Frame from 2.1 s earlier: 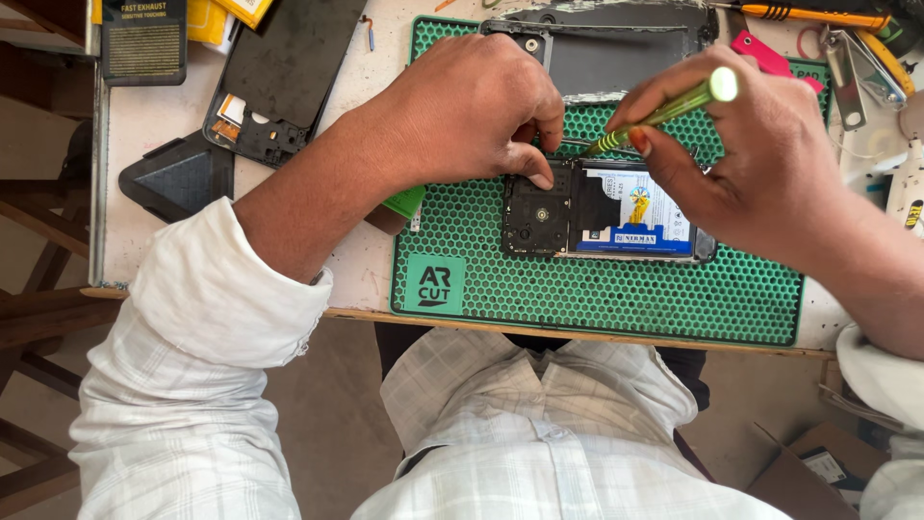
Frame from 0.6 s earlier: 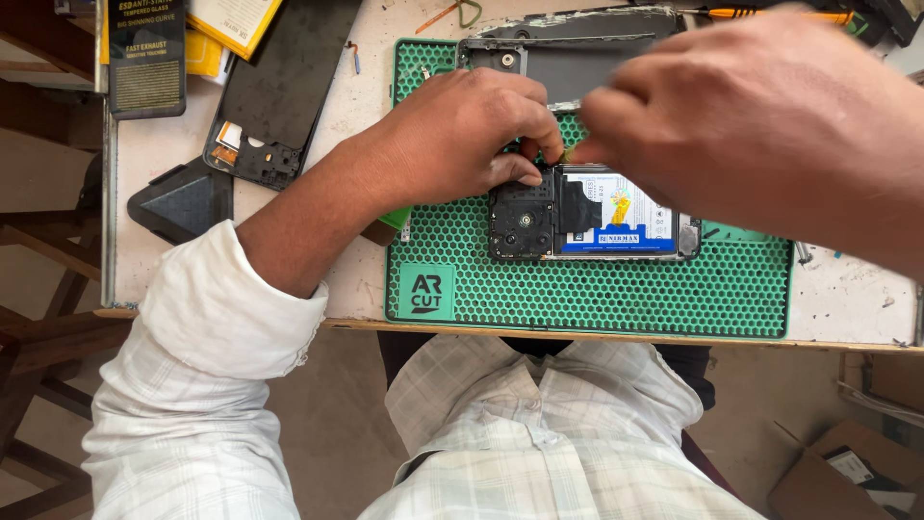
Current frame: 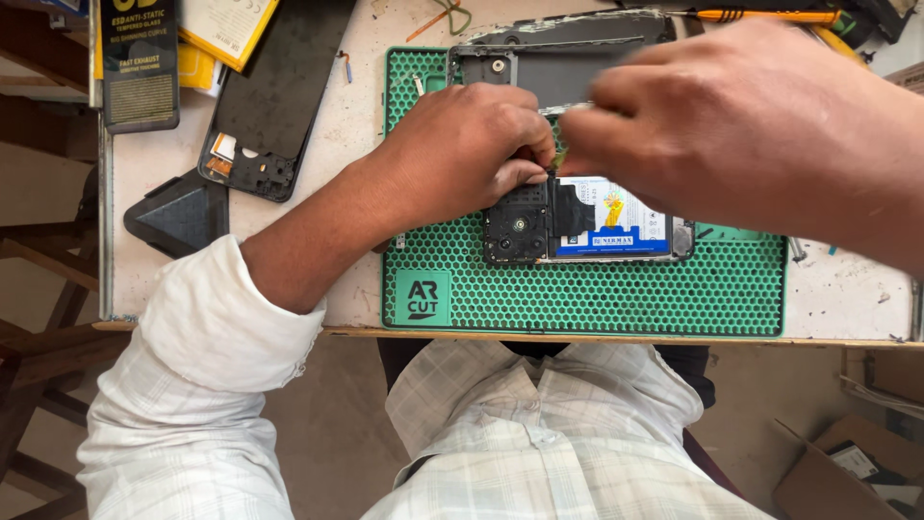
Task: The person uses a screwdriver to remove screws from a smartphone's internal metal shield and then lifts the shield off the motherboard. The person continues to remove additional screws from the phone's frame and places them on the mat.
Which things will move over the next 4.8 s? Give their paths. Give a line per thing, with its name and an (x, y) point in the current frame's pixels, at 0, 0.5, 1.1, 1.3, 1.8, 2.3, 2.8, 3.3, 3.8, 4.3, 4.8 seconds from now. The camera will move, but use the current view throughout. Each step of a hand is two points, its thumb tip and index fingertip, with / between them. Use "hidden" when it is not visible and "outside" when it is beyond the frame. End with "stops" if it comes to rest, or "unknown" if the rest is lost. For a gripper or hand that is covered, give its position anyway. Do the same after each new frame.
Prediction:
green precision screwdriver: (559, 160) (569, 157) (651, 152) (643, 159) (598, 142) (521, 107) (526, 125) (540, 118) (577, 88) (626, 190) (594, 196)
grey phone back cover with loose side rail: (566, 61) (566, 61) (566, 61) (566, 61) (566, 61) (543, 50) (541, 73) stops
left hand: (539, 178)/(538, 164) (544, 174)/(541, 161) (525, 166)/(528, 164) (518, 144)/(522, 139) (440, 160)/(458, 143) unknown
right hand: (607, 171)/(584, 138) (645, 165)/(587, 139) (700, 191)/(686, 153) (692, 199)/(678, 163) (630, 162)/(628, 143) (546, 104)/(546, 100) (542, 127)/(547, 114) (556, 116)/(557, 104) (611, 84)/(607, 78) (630, 211)/(655, 177) (594, 217)/(619, 187)

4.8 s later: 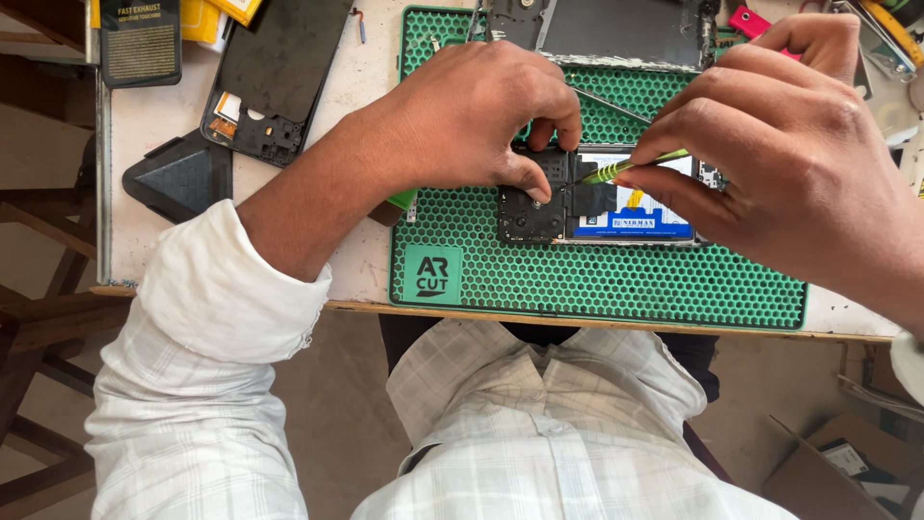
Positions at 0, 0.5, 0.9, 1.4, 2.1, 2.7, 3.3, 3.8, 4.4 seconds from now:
green precision screwdriver: (632, 168) (629, 168) (624, 170) (624, 171) (590, 173) hidden hidden (578, 189) (593, 175)
left hand: (542, 204)/(558, 142) (542, 206)/(557, 143) (540, 204)/(556, 143) (540, 204)/(553, 144) (538, 203)/(553, 157) (542, 200)/(551, 178) (555, 194)/(555, 173) (556, 202)/(553, 176) (551, 191)/(548, 181)
right hand: (631, 191)/(663, 158) (626, 191)/(658, 159) (625, 194)/(655, 163) (620, 197)/(648, 168) (629, 208)/(639, 164) (601, 219)/(585, 156) (628, 215)/(615, 177) (611, 213)/(612, 169) (653, 198)/(642, 159)

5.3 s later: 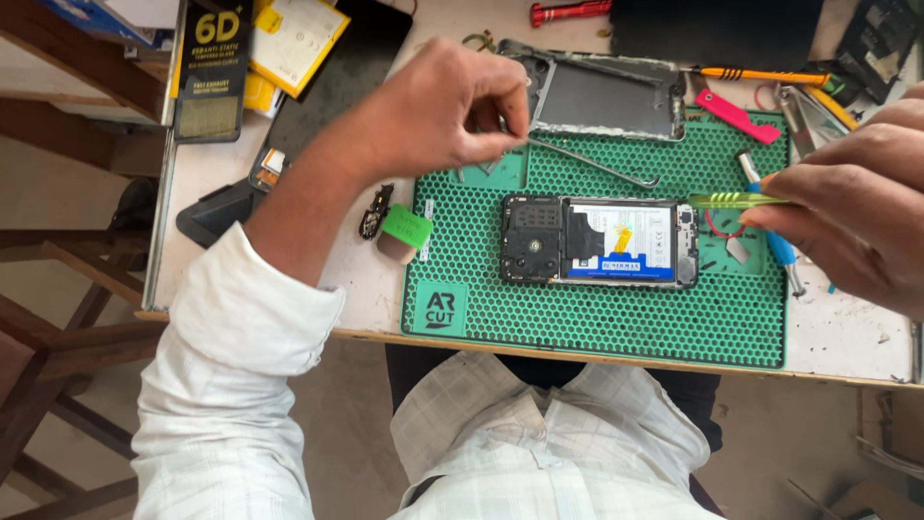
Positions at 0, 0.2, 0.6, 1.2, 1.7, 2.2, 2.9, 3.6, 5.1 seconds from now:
green precision screwdriver: (739, 199) (734, 206) (719, 207) (542, 190) (535, 194) (531, 191) (531, 189) (524, 180) (529, 173)
left hand: (514, 146)/(517, 136) (502, 156)/(516, 137) (508, 176)/(536, 147) (492, 238)/(470, 194) (494, 234)/(471, 200) (494, 232)/(477, 202) stops
right hand: (750, 237)/(774, 193) (750, 243)/(771, 198) (734, 250)/(751, 208) (584, 210)/(561, 191) (581, 208)/(550, 189) (589, 197)/(575, 181) (589, 199)/(565, 182) (567, 175)/(522, 155) (530, 195)/(511, 155)

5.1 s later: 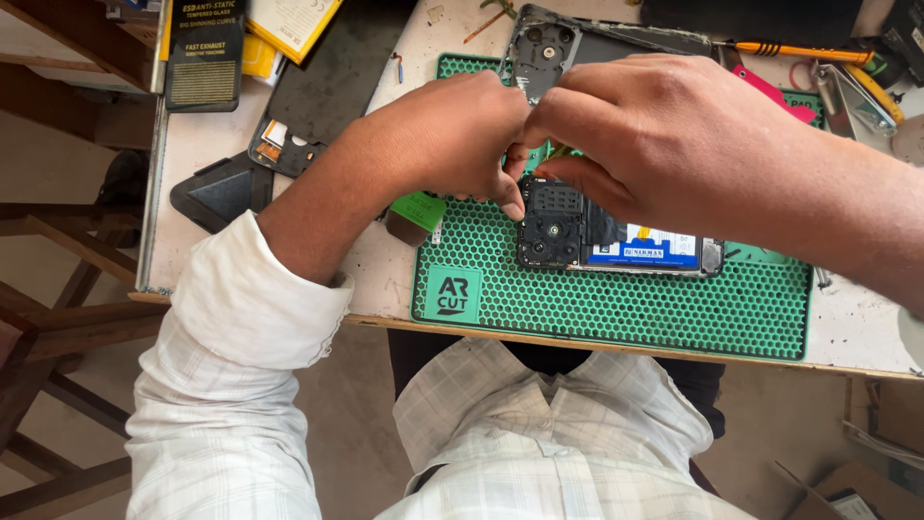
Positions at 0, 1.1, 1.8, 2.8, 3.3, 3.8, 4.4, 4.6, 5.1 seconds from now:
green precision screwdriver: (557, 152) hidden hidden hidden (561, 168) (659, 166) (712, 147) (708, 149) (721, 146)
left hand: (514, 218)/(496, 176) (513, 214)/(489, 190) (511, 190)/(524, 162) (518, 186)/(527, 169) (525, 182)/(524, 172) (516, 176)/(524, 170) (527, 175)/(526, 169) (526, 176)/(527, 168) (518, 175)/(523, 170)
right hand: (556, 176)/(539, 132) (591, 160)/(567, 130) (575, 188)/(559, 134) (604, 168)/(600, 142) (609, 188)/(598, 159) (681, 207)/(696, 171) (727, 171)/(742, 141) (726, 175)/(741, 142) (733, 164)/(748, 137)

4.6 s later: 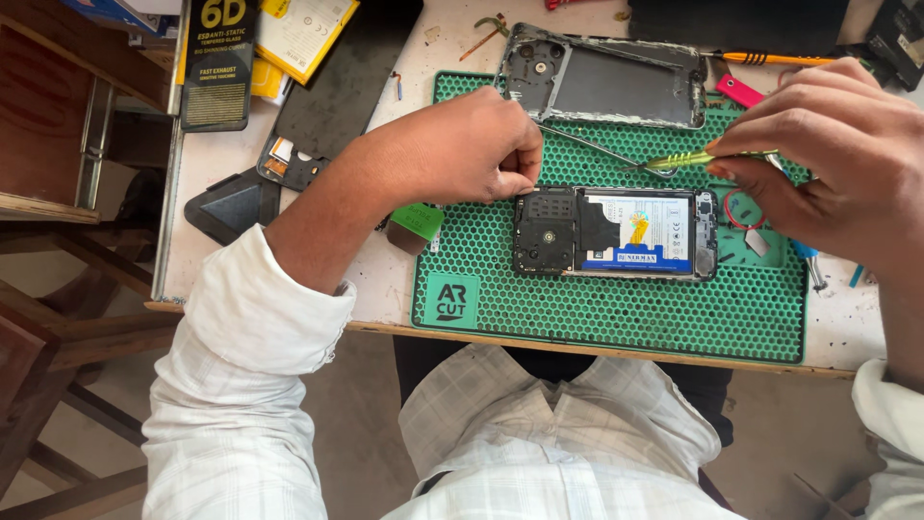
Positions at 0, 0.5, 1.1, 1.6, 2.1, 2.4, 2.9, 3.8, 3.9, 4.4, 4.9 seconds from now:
green precision screwdriver: (696, 157) (707, 155) (699, 159) (692, 164) (575, 241) (559, 262) (554, 263) hidden hidden hidden hidden
left hand: (521, 186)/(522, 179) (512, 186)/(517, 182) (507, 154)/(515, 145) (515, 145)/(537, 126) (536, 206)/(538, 159) (537, 201)/(538, 162) (538, 200)/(536, 164) (529, 202)/(528, 167) (527, 197)/(529, 166) (526, 188)/(533, 165) (533, 202)/(530, 167)
right hand: (715, 183)/(727, 151) (719, 172)/(732, 146) (707, 181)/(724, 148) (702, 181)/(722, 152) (591, 266)/(605, 239) (578, 290)/(592, 258) (583, 295)/(589, 264) (574, 293)/(552, 255) (581, 294)/(560, 257) (572, 284)/(550, 254) (577, 289)/(603, 248)

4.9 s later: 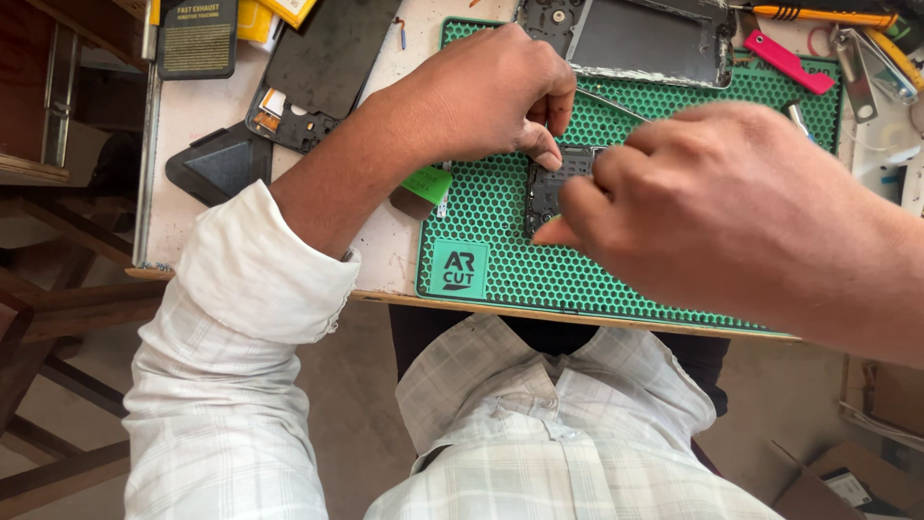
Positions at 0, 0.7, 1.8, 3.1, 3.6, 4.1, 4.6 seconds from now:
green precision screwdriver: hidden hidden (561, 227) (635, 233) (631, 227) (607, 241) (602, 238)
right hand: (599, 253)/(627, 211) (591, 254)/(559, 201) (608, 273)/(599, 222) (663, 254)/(675, 235) (655, 252)/(667, 228) (636, 287)/(641, 243) (649, 268)/(683, 221)

